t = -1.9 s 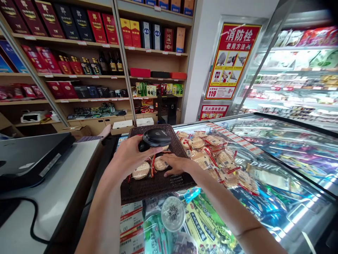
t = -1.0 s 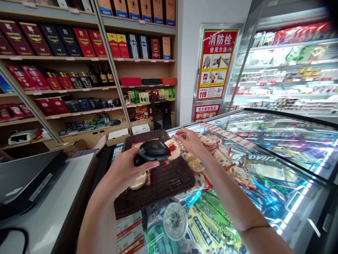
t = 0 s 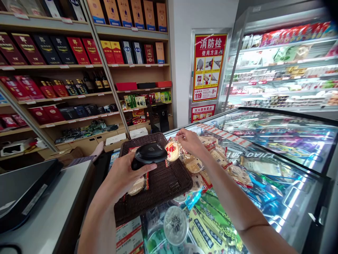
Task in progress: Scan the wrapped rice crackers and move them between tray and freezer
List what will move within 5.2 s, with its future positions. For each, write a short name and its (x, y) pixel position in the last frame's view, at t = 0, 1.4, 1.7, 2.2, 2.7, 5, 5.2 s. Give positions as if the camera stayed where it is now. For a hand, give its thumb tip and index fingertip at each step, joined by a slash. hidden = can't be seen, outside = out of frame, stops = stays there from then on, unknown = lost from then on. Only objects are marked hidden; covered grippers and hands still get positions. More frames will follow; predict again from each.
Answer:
black handheld barcode scanner: (150, 154) (147, 152) (143, 149) (139, 151) (147, 150) (91, 203) (116, 202)
wrapped round rice cracker: (172, 150) (189, 148) (188, 155) stops
wrapped round rice cracker: (136, 186) (136, 186) (136, 186) (132, 193) (135, 188) (139, 175) (159, 172)
left hand: (155, 164)/(149, 162) (153, 161)/(145, 165) (149, 158)/(140, 163) (147, 159)/(136, 163) (155, 161)/(141, 164) (105, 219)/(99, 217) (132, 218)/(123, 210)
right hand: (177, 137)/(176, 138) (197, 138)/(193, 136) (184, 141)/(183, 141) (136, 187)/(140, 178) (138, 196)/(131, 176) (153, 165)/(145, 164) (170, 164)/(160, 165)

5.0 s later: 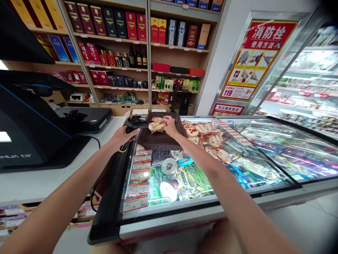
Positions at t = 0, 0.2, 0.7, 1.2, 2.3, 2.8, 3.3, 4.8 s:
black handheld barcode scanner: (137, 123) (148, 126) (164, 125) (155, 123) (143, 128) (150, 133) (156, 133) (162, 132)
wrapped round rice cracker: (157, 126) (170, 126) (194, 128) (226, 136) hidden hidden hidden hidden
wrapped round rice cracker: hidden hidden hidden hidden (150, 138) (167, 140) hidden hidden
wrapped round rice cracker: hidden hidden hidden hidden hidden (159, 146) (159, 146) (178, 138)
left hand: (142, 130)/(137, 133) (154, 132)/(148, 133) (170, 132)/(163, 131) (160, 128)/(154, 130) (149, 133)/(142, 137) (155, 142)/(148, 142) (161, 142)/(153, 141) (164, 140)/(156, 140)
right hand: (166, 126)/(161, 124) (176, 127)/(170, 125) (199, 130)/(193, 125) (212, 126)/(214, 122) (160, 134)/(155, 138) (173, 136)/(174, 139) unknown

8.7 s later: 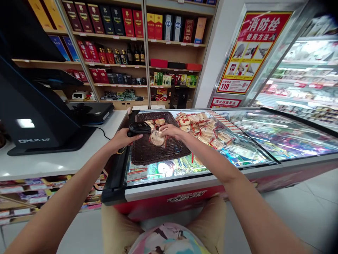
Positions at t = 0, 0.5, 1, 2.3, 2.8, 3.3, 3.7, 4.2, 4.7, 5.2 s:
black handheld barcode scanner: (139, 128) (176, 127) (163, 123) (146, 126) (158, 125) (185, 126) (170, 123) (135, 123) (132, 126) (165, 123)
wrapped round rice cracker: (157, 138) (191, 132) (200, 138) (201, 141) hidden hidden hidden hidden hidden hidden
wrapped round rice cracker: hidden hidden hidden hidden (175, 128) (197, 132) (204, 130) hidden hidden hidden
wrapped round rice cracker: (160, 122) (160, 122) (160, 122) (160, 122) (160, 122) (160, 122) (159, 121) (158, 120) (158, 117) (181, 127)
left hand: (145, 136)/(138, 138) (180, 136)/(172, 135) (166, 130)/(159, 130) (150, 134)/(143, 136) (163, 133)/(156, 133) (189, 135)/(179, 134) (174, 132)/(167, 130) (140, 129)/(134, 134) (136, 132)/(130, 136) (169, 131)/(162, 129)
right hand: (165, 135)/(166, 132) (193, 126)/(194, 127) (205, 135)/(206, 132) unknown

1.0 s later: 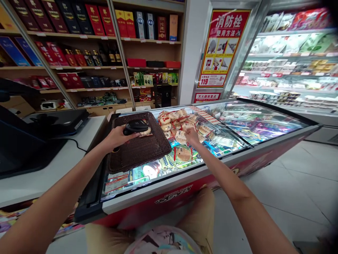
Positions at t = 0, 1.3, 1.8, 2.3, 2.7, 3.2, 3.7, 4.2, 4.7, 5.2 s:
black handheld barcode scanner: (136, 126) (118, 133) (131, 129) (160, 126) (145, 126) (107, 131) (104, 134) (139, 127) (158, 125) (142, 128)
wrapped round rice cracker: hidden hidden (152, 130) (174, 131) (184, 127) hidden hidden hidden hidden hidden
wrapped round rice cracker: (145, 131) (145, 131) (145, 131) (145, 131) (140, 128) (135, 123) (135, 121) (156, 129) (174, 133) (181, 139)
left hand: (140, 134)/(134, 134) (122, 140)/(117, 143) (135, 138)/(130, 138) (163, 136)/(156, 135) (149, 134)/(143, 133) (113, 136)/(108, 142) (110, 140)/(104, 145) (143, 134)/(139, 132) (161, 133)/(155, 133) (146, 136)/(140, 135)

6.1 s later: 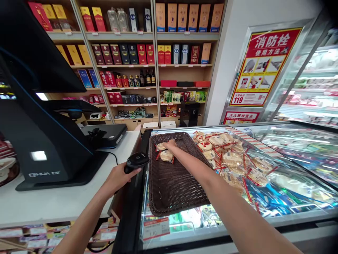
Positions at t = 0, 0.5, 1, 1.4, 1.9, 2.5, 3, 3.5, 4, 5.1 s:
black handheld barcode scanner: (137, 161) (154, 156) (216, 164) (222, 165) (192, 162) (145, 159) (150, 159) (211, 162) (256, 173) (239, 180)
wrapped round rice cracker: (171, 145) (175, 146) (221, 164) (238, 164) (229, 177) hidden hidden hidden hidden hidden
wrapped round rice cracker: (166, 156) (166, 156) (166, 156) (166, 156) (166, 156) (167, 155) (175, 156) (239, 169) (250, 176) (238, 173)
left hand: (141, 168)/(133, 173) (158, 165)/(151, 166) (218, 176)/(200, 172) (223, 177)/(204, 173) (196, 173)/(182, 170) (150, 168)/(142, 172) (154, 169)/(145, 173) (211, 173)/(196, 168) (250, 185)/(228, 172) (238, 193)/(219, 181)

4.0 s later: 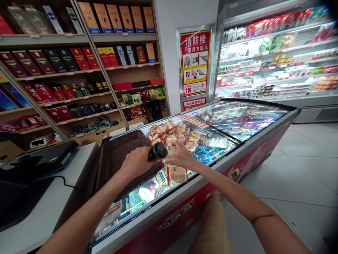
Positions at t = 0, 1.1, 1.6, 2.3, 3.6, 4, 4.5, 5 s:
black handheld barcode scanner: (158, 151) (148, 160) (109, 162) (57, 189) (39, 192) (46, 197) stops
wrapped round rice cracker: (171, 152) (163, 154) (139, 161) (136, 170) (140, 169) stops
left hand: (159, 160)/(151, 156) (151, 169)/(146, 165) (116, 168)/(112, 169) (66, 193)/(54, 200) (60, 184)/(48, 184) (120, 160)/(122, 165) (144, 162)/(131, 140) (141, 162)/(126, 142)
right hand: (168, 163)/(170, 145) (162, 164)/(163, 147) (140, 171)/(139, 154) (139, 175)/(137, 167) (150, 168)/(149, 163) (143, 159)/(144, 148) (149, 152)/(150, 131) (148, 156)/(148, 136)

